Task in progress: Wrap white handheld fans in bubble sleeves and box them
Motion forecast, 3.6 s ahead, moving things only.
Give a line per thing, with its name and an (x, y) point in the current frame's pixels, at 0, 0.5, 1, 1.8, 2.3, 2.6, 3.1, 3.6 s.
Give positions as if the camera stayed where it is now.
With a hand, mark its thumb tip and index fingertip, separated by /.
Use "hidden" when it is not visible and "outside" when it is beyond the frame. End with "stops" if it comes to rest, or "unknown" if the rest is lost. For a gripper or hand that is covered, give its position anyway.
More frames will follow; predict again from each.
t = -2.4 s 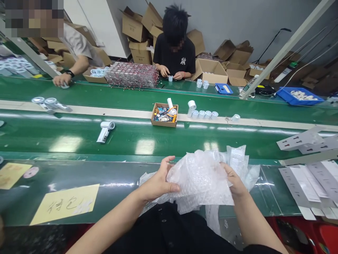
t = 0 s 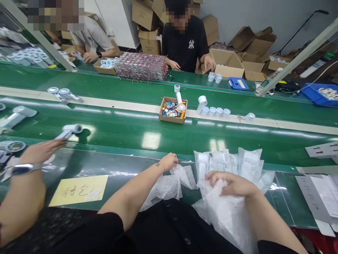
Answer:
bunch of bubble sleeves: (228, 215) (201, 199) (202, 198) (217, 198) (221, 195) (224, 198) (234, 212) (200, 217)
small clear plastic bag: (184, 175) (177, 170) (103, 233) hidden hidden hidden hidden hidden
bubble sleeve: hidden hidden hidden (190, 171) (194, 169) (200, 160) (171, 156) (172, 172)
left hand: (176, 166)/(178, 167) (181, 163)/(178, 165) (94, 192)/(89, 195) (178, 162)/(178, 167) (181, 168)/(178, 161) (171, 183)/(167, 184) (165, 156)/(163, 151) (176, 160)/(174, 151)
right hand: (219, 199)/(214, 191) (191, 178)/(189, 174) (194, 182)/(195, 178) (222, 183)/(214, 174) (220, 175)/(217, 167) (249, 180)/(245, 168) (228, 190)/(218, 165) (207, 205)/(195, 205)

